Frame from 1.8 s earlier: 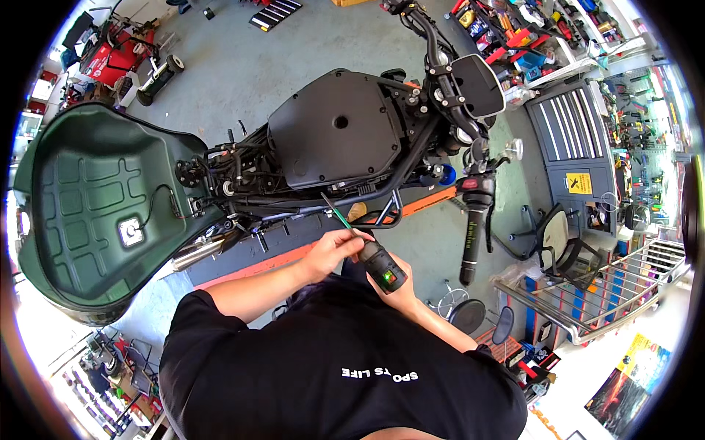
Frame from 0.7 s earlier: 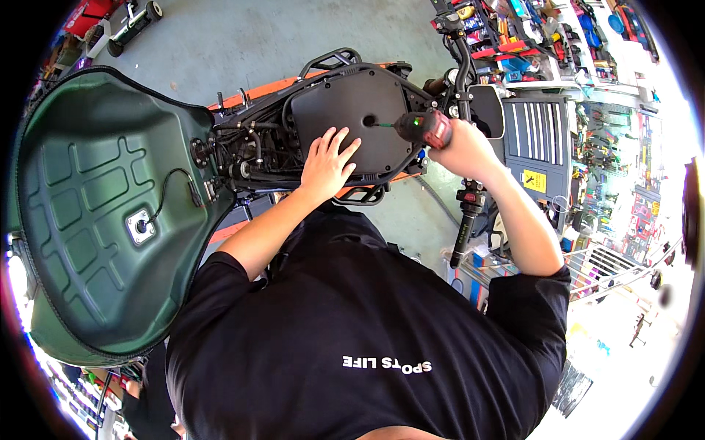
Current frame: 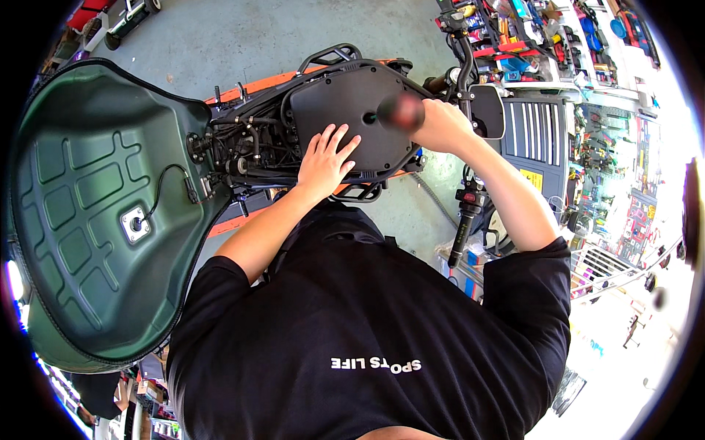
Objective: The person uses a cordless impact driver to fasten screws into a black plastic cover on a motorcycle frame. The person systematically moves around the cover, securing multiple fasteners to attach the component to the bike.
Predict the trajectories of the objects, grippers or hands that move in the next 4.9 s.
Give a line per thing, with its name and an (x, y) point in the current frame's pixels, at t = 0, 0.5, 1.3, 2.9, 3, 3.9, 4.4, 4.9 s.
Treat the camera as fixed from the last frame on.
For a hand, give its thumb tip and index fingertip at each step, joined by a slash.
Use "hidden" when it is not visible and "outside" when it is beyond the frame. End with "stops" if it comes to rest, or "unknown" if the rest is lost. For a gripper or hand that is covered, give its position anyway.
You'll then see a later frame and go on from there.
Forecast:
red and black cordless impact driver: (404, 114) (402, 112) (397, 111) (382, 108) (381, 110) (376, 110) (377, 115) (380, 114)
right hand: (414, 129)/(423, 128) (411, 125)/(420, 127) (411, 126)/(422, 126) (404, 131)/(404, 127) (402, 132)/(404, 128) (398, 132)/(404, 126) (401, 132)/(405, 128) (405, 128)/(409, 126)

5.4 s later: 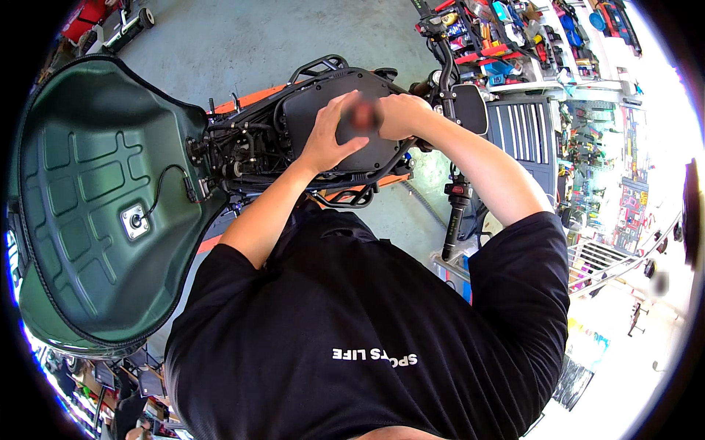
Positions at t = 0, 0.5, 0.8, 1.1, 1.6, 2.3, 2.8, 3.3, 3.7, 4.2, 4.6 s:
red and black cordless impact driver: (366, 115) (368, 115) (368, 114) (369, 113) (361, 114) (444, 107) (428, 107) (426, 105) (425, 104) (421, 104) (406, 106)
left hand: (367, 131)/(363, 96) (375, 117)/(379, 101) (376, 117)/(379, 99) (377, 118)/(380, 99) (339, 135)/(335, 112) (363, 127)/(368, 114) (375, 139)/(381, 124) (375, 139)/(381, 124) (375, 139)/(381, 123) (376, 139)/(381, 123) (374, 133)/(381, 120)
right hand: (391, 127)/(395, 128) (387, 123)/(390, 124) (387, 122)/(392, 123) (389, 122)/(391, 121) (390, 125)/(393, 121) (449, 135)/(458, 138) (435, 133)/(444, 138) (432, 131)/(443, 137) (433, 130)/(443, 135) (431, 128)/(441, 128) (431, 120)/(431, 113)

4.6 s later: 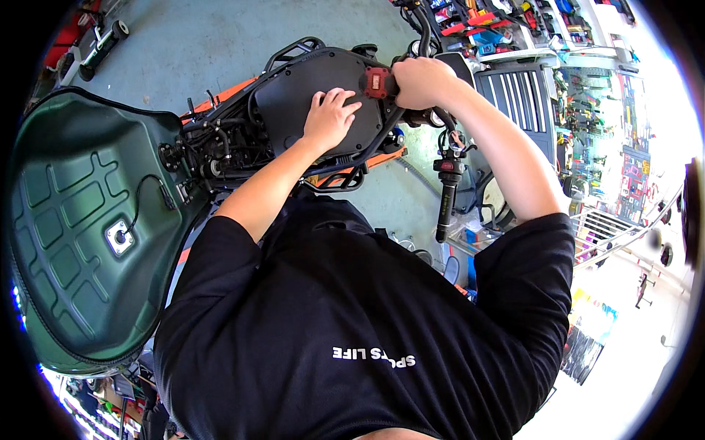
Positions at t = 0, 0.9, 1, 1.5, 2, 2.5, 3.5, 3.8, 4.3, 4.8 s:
red and black cordless impact driver: (380, 84) (365, 81) (365, 81) (370, 81) (373, 78) (373, 79) (374, 80) (378, 84) (409, 78) (427, 140)
left hand: (352, 115)/(358, 101) (381, 93)/(369, 70) (379, 93)/(368, 69) (383, 94)/(374, 69) (388, 93)/(378, 70) (388, 95)/(376, 73) (390, 98)/(379, 71) (396, 101)/(381, 72) (368, 71)/(371, 64) (347, 135)/(353, 118)
right hand: (408, 95)/(408, 88) (401, 90)/(394, 83) (399, 90)/(392, 82) (401, 91)/(396, 85) (404, 91)/(399, 85) (403, 90)/(398, 84) (404, 92)/(403, 85) (407, 97)/(407, 89) (429, 109)/(437, 103) (429, 163)/(437, 158)

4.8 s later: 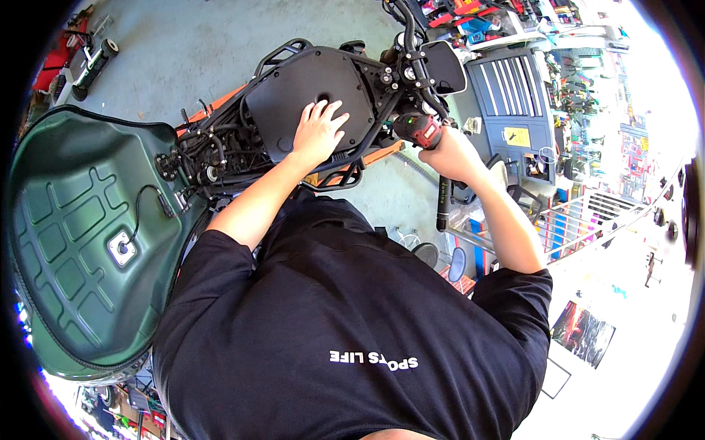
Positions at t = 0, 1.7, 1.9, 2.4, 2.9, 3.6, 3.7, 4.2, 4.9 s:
red and black cordless impact driver: (420, 131) (399, 108) (395, 110) (412, 115) (409, 113) (380, 108) stops
right hand: (424, 153)/(432, 148) (423, 124)/(426, 116) (422, 121)/(424, 113) (422, 138)/(433, 131) (416, 139)/(426, 140) (401, 130)/(406, 133) stops

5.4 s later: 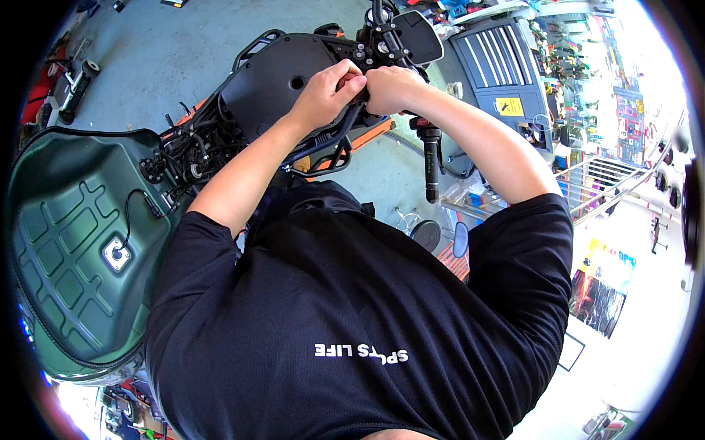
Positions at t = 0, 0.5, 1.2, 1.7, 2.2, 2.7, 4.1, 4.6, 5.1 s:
red and black cordless impact driver: (354, 85) (355, 84) (361, 33) (276, 23) (251, 34) (252, 37) (227, 52) stops
left hand: (363, 79)/(356, 81) (369, 80)/(360, 79) (273, 101)/(271, 83) (279, 103)/(275, 83) (281, 103)/(277, 82) (283, 102)/(278, 81) (217, 35)/(228, 35) (224, 33)/(233, 42) (223, 35)/(232, 43)
right hand: (378, 104)/(384, 102) (378, 104)/(385, 100) (378, 62)/(383, 56) (299, 43)/(306, 34) (279, 49)/(283, 39) (279, 50)/(285, 41) (253, 62)/(265, 56) (263, 52)/(270, 51) (264, 50)/(273, 52)

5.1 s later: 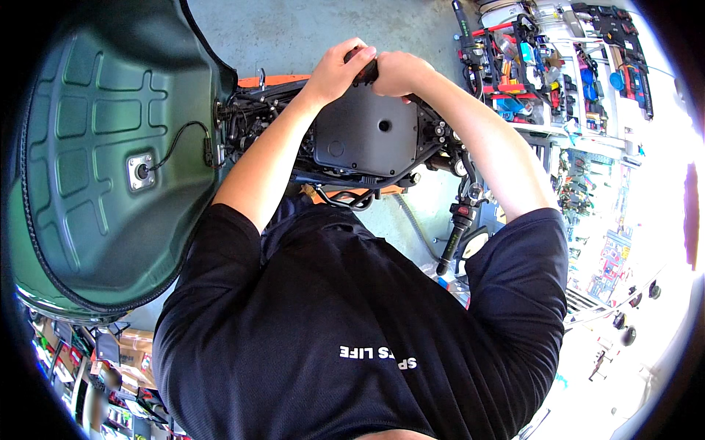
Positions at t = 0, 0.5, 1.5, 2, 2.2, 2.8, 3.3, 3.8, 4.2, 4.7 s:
red and black cordless impact driver: (363, 66) (365, 66) (413, 68) (457, 90) (455, 92) (446, 90) stops
left hand: (373, 50)/(371, 60) (373, 51)/(371, 61) (422, 59)/(425, 57) (466, 86)/(463, 78) (461, 85)/(459, 79) (449, 82)/(450, 77) stops
right hand: (390, 86)/(393, 91) (390, 86)/(393, 90) (423, 97)/(435, 98) (455, 118)/(462, 118) (455, 119)/(460, 122) (451, 117)/(455, 119) (450, 115)/(456, 117) (450, 115)/(455, 118) (449, 115)/(454, 117) (441, 116)/(444, 122)

